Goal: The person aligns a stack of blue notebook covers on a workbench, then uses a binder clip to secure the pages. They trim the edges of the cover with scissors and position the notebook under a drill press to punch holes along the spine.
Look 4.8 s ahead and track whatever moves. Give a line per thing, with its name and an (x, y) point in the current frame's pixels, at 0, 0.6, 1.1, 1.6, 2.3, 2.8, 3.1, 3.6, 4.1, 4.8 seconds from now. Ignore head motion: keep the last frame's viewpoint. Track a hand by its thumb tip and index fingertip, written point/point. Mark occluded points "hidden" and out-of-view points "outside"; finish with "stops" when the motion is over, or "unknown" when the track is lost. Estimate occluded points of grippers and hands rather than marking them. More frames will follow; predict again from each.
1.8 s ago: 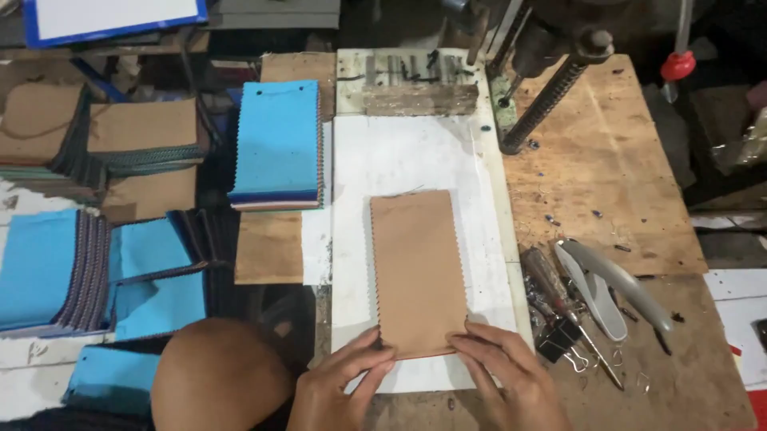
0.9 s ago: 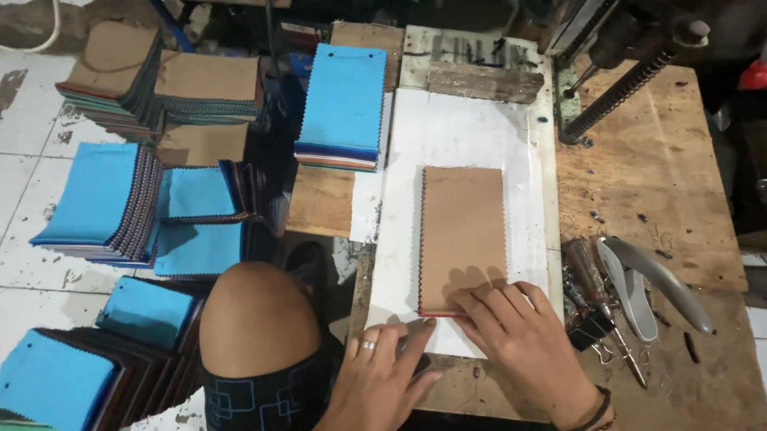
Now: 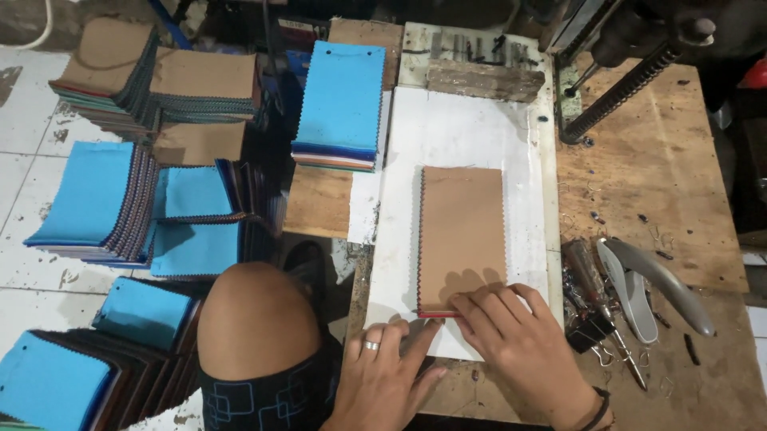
brown fabric swatch stack: (461, 239) (470, 245) (468, 251) (471, 252) (486, 245) (470, 251) (470, 251) (471, 250) (467, 261) (463, 249)
grey plier stapler: (644, 285) (644, 285) (644, 285) (644, 285) (644, 285) (644, 285) (644, 285) (644, 285) (635, 272) (496, 241)
left hand: (444, 370)/(433, 326) (460, 320)/(427, 265) (429, 299)/(435, 283) (449, 265)/(429, 255) (477, 234)/(436, 214) (430, 339)/(437, 306) (425, 332)/(436, 314) (428, 328)/(430, 311) (431, 343)/(439, 321) (423, 216)/(422, 214)
right hand: (456, 320)/(456, 295) (508, 307)/(510, 280) (550, 304)/(542, 287) (512, 317)/(519, 289) (549, 320)/(548, 291) (481, 355)/(496, 309) (505, 336)/(505, 315) (505, 325)/(507, 313) (638, 273)/(654, 246) (488, 248)/(479, 208)

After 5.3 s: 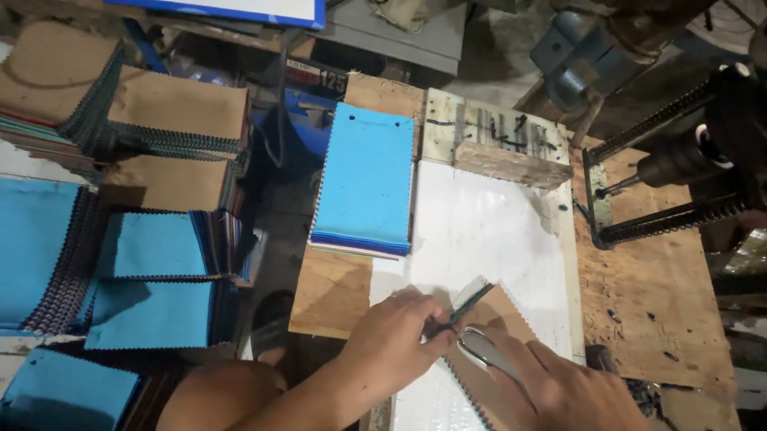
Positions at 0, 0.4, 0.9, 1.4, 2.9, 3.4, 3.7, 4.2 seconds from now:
brown fabric swatch stack: (497, 353) (492, 356) (488, 356) (506, 338) (501, 371) (539, 389) (539, 369) (546, 374)
grey plier stapler: (489, 352) (483, 345) (476, 338) (471, 343) (495, 348) (669, 367) (664, 394) (719, 417)
left hand: (450, 333)/(442, 326) (451, 331)/(437, 328) (449, 332)/(443, 336) (448, 330)/(443, 338) (448, 327)/(437, 336) (444, 361)/(467, 325) (454, 313)/(477, 283) (498, 418)/(495, 376)
right hand: (482, 395)/(476, 323) (487, 364)/(480, 333) (488, 358)/(476, 327) (482, 359)/(473, 319) (511, 363)/(498, 329) (678, 350)/(659, 324) (662, 374)/(659, 342) (541, 318)/(524, 300)

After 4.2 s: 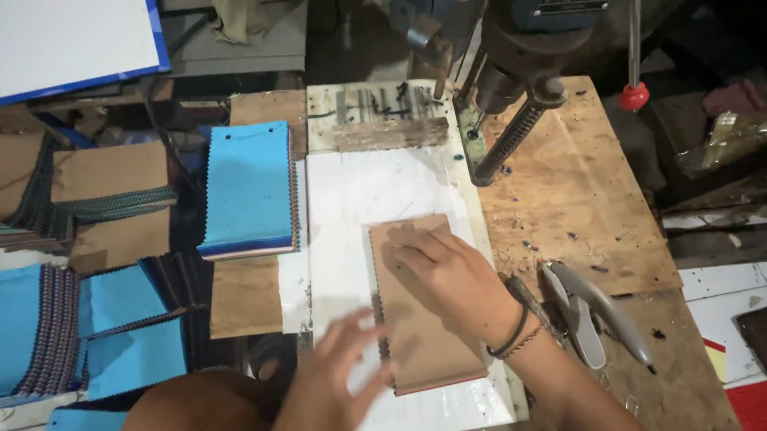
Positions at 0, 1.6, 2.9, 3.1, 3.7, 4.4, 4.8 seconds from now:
brown fabric swatch stack: (422, 314) (318, 300) hidden hidden hidden hidden hidden
blue fabric swatch stack: (18, 329) (18, 329) (5, 339) outside outside (431, 314) (427, 307)
left hand: (392, 366)/(392, 329) (152, 393)/(151, 368) outside outside outside (417, 353)/(419, 327) (421, 339)/(419, 317)
right hand: (422, 265)/(396, 252) (217, 361)/(205, 345) outside outside outside (399, 236)/(402, 230) (418, 226)/(419, 210)

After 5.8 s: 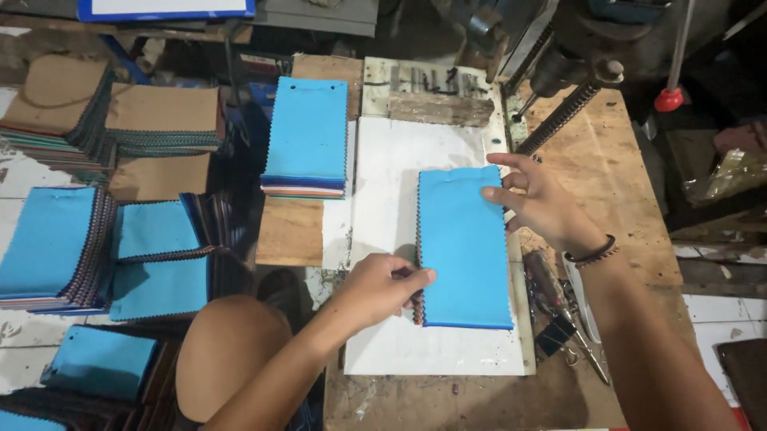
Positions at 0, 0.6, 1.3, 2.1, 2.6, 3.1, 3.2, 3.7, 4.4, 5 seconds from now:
left hand: (431, 273)/(416, 280) (428, 270)/(411, 275) (430, 275)/(414, 280) (431, 280)/(417, 291) (436, 329)/(435, 306) (428, 329)/(419, 309) (429, 327)/(422, 323) (441, 312)/(440, 299) (421, 306)/(444, 307) (429, 305)/(433, 310)
right hand: (489, 192)/(492, 158) (485, 194)/(495, 166) (486, 193)/(496, 171) (491, 195)/(497, 182) (495, 332)/(508, 302) (501, 332)/(505, 309) (507, 329)/(506, 311) (519, 314)/(502, 306) (523, 332)/(509, 309) (520, 325)/(516, 309)

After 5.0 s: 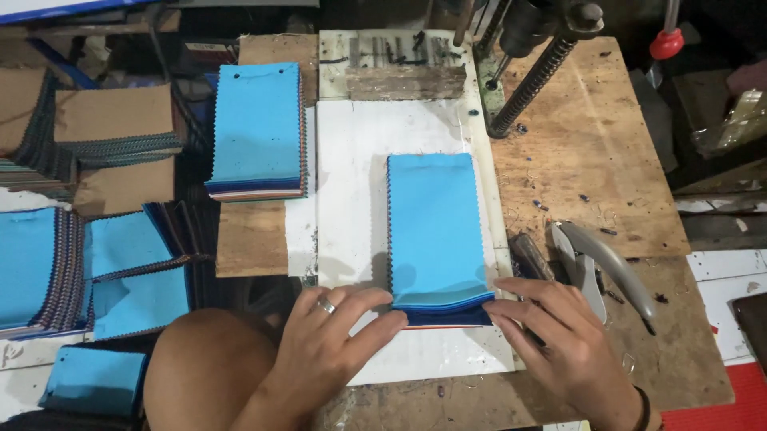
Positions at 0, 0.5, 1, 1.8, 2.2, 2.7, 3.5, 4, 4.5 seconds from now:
left hand: (390, 310)/(396, 317) (393, 310)/(393, 322) (406, 323)/(401, 317) (404, 312)/(398, 315) (404, 322)/(402, 318) (404, 334)/(411, 318) (406, 331)/(402, 308) (406, 328)/(401, 300) (399, 326)/(393, 321)
right hand: (497, 320)/(491, 304) (500, 311)/(492, 303) (496, 325)/(495, 316) (492, 317)/(492, 307) (492, 320)/(491, 313) (486, 333)/(481, 312) (473, 333)/(482, 307) stops

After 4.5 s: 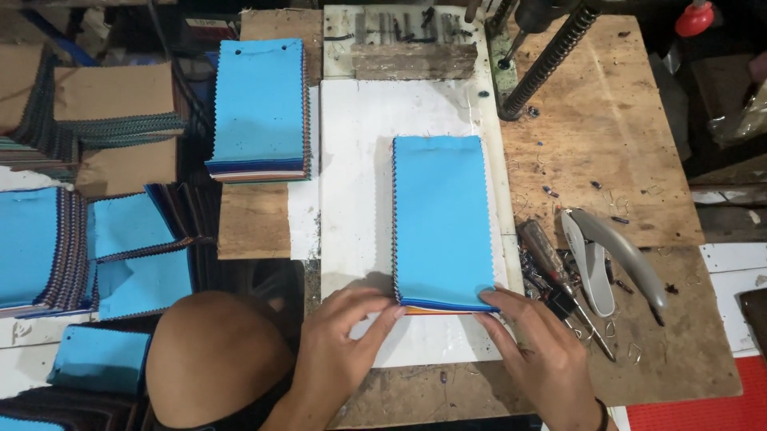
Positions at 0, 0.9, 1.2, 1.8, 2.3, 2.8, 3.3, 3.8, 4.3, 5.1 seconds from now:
left hand: (400, 315)/(394, 310) (379, 311)/(390, 312) (392, 310)/(389, 315) (397, 312)/(390, 318) (404, 320)/(407, 296) (413, 327)/(400, 287) (407, 185)/(373, 153) (405, 214)/(377, 174) (400, 322)/(403, 309) (396, 333)/(388, 327)
right hand: (478, 324)/(486, 295) (478, 320)/(484, 293) (478, 319)/(485, 293) (477, 320)/(484, 294) (479, 322)/(478, 297) (478, 326)/(482, 295) (484, 184)/(487, 159) (485, 207)/(497, 168) (467, 328)/(452, 305) (441, 323)/(441, 296)

